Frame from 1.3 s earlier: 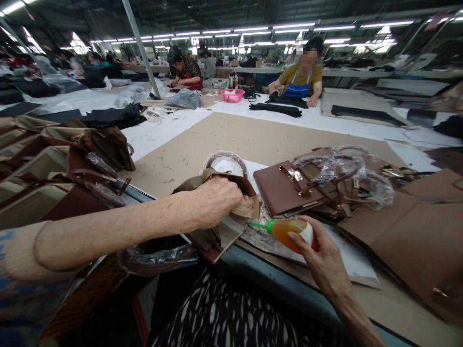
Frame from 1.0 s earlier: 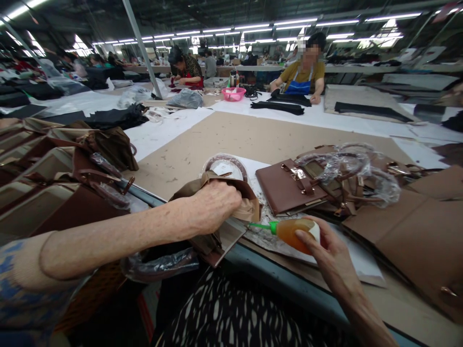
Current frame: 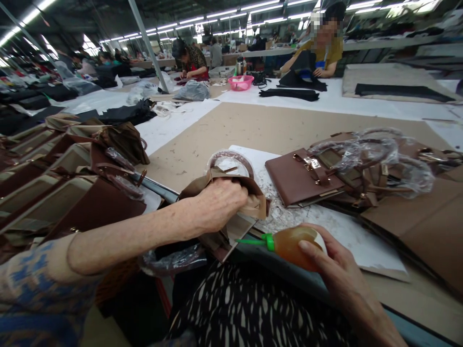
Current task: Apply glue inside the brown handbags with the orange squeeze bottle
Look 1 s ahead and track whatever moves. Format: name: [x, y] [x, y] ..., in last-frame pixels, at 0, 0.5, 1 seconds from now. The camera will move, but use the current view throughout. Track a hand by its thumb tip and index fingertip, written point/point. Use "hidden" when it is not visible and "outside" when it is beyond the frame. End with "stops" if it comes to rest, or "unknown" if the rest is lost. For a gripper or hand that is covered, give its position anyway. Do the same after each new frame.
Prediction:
orange squeeze bottle with green nozzle: [297, 246] [297, 266] [299, 266]
right hand: [302, 237]/[299, 229] [300, 256]/[296, 241] [306, 254]/[299, 244]

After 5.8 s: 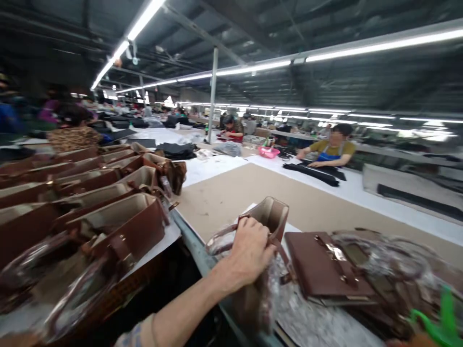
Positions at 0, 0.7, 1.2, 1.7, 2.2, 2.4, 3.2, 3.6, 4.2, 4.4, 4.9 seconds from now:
orange squeeze bottle with green nozzle: hidden [353, 235] [331, 223] [329, 227] [333, 225] [358, 236] [462, 326] [422, 321] [411, 327] [404, 337] outside
brown handbag: [255, 255] [288, 259] [285, 260] [280, 257] [280, 250] [286, 244] [255, 286] [242, 288] [237, 293] [237, 294] [241, 295]
left hand: [276, 247]/[270, 244] [263, 250]/[262, 225] [265, 243]/[257, 235] [271, 228]/[259, 227] [258, 219]/[258, 221] [264, 203]/[262, 201] [290, 243]/[292, 244] [285, 251]/[294, 247] [280, 255]/[285, 257] stops

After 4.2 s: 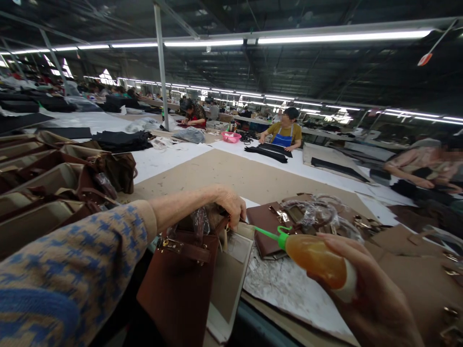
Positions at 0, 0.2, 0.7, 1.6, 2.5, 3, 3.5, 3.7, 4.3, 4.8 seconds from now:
orange squeeze bottle with green nozzle: [318, 260] [315, 269] [310, 281] [283, 322] [268, 252] [263, 253] [265, 262] [264, 265] [263, 272] [260, 294]
brown handbag: [195, 280] [196, 280] [200, 280] [203, 262] [203, 236] [199, 246] [192, 259] [190, 261] [188, 262] [188, 258]
left hand: [235, 232]/[240, 232] [233, 232]/[240, 230] [234, 232]/[241, 231] [231, 223]/[238, 223] [226, 224]/[228, 222] [222, 237]/[224, 231] [213, 251]/[220, 241] [212, 256]/[220, 241] stops
right hand: [319, 275]/[325, 246] [317, 283]/[320, 252] [308, 290]/[311, 258] [289, 336]/[286, 296] [266, 257]/[273, 240] [261, 257]/[267, 242] [265, 264]/[270, 250] [263, 266]/[268, 253] [263, 272]/[266, 259] [259, 293]/[262, 274]

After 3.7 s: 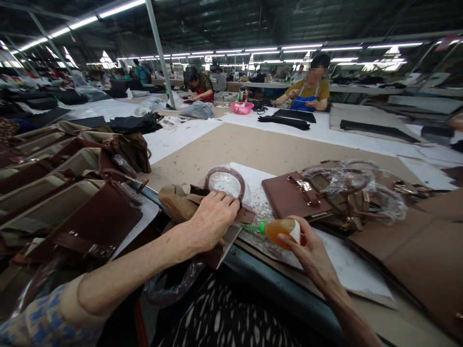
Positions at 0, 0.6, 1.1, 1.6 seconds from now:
orange squeeze bottle with green nozzle: [282, 231] [281, 238] [278, 257] [283, 263]
right hand: [281, 232]/[286, 221] [281, 238]/[284, 226] [277, 256]/[280, 240] [283, 259]/[284, 245]

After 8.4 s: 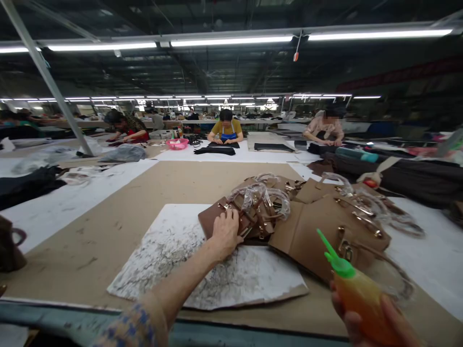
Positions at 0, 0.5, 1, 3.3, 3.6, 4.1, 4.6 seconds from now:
orange squeeze bottle with green nozzle: hidden hidden [275, 251] [197, 200] [197, 214] [235, 193] [207, 209]
brown handbag: [224, 220] [202, 217] [194, 240] [153, 270] [172, 295] [188, 250] [189, 252]
left hand: [241, 237]/[236, 213] [190, 213]/[192, 198] [177, 223]/[180, 208] unknown

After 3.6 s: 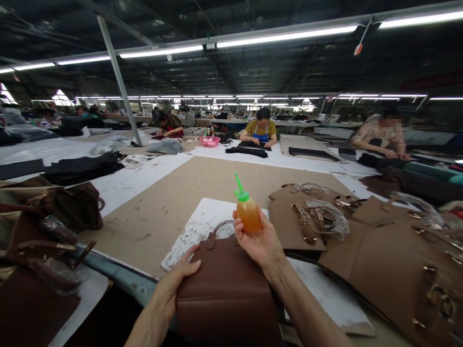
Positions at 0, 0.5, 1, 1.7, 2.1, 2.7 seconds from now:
orange squeeze bottle with green nozzle: [249, 215] [312, 202] [272, 213] [278, 201] [266, 200] [276, 201]
brown handbag: [226, 289] [247, 250] [243, 252] [239, 259] [237, 256] [243, 245]
left hand: [201, 260]/[199, 246] [220, 237]/[232, 235] [221, 246]/[217, 227] [226, 254]/[225, 249] [240, 251]/[229, 220] [201, 212]/[204, 207]
right hand: [256, 207]/[243, 205] [324, 191]/[294, 182] [280, 205]/[262, 200] [285, 191]/[269, 189] [271, 190]/[260, 187] [281, 194]/[271, 188]

